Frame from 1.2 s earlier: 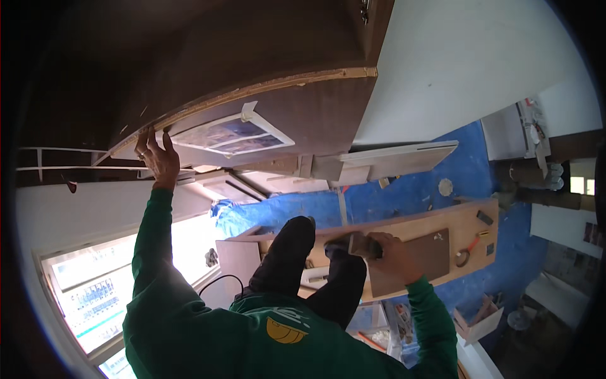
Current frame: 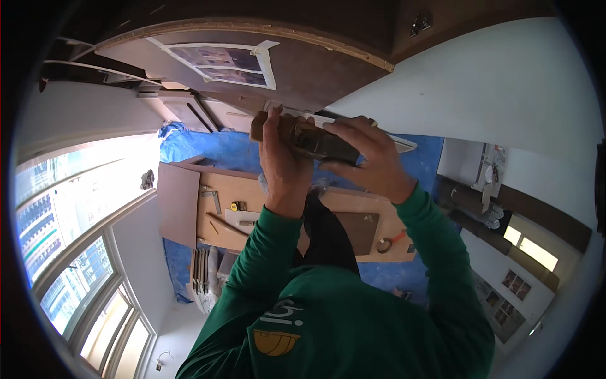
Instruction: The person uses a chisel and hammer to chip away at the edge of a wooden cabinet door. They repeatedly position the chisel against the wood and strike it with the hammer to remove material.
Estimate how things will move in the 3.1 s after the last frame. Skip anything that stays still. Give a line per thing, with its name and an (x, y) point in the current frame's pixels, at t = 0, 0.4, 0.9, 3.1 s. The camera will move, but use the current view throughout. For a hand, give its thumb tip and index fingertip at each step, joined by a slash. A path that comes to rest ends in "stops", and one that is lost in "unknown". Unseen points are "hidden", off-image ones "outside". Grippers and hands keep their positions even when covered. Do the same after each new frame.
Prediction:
wooden hand plane: (305, 138) (364, 62) (353, 57) hidden
left hand: (273, 113)/(277, 106) (344, 59)/(344, 65) (338, 47)/(337, 55) (133, 33)/(146, 29)
right hand: (325, 175)/(323, 131) (389, 92)/(385, 63) (375, 75)/(370, 57) (156, 47)/(150, 34)

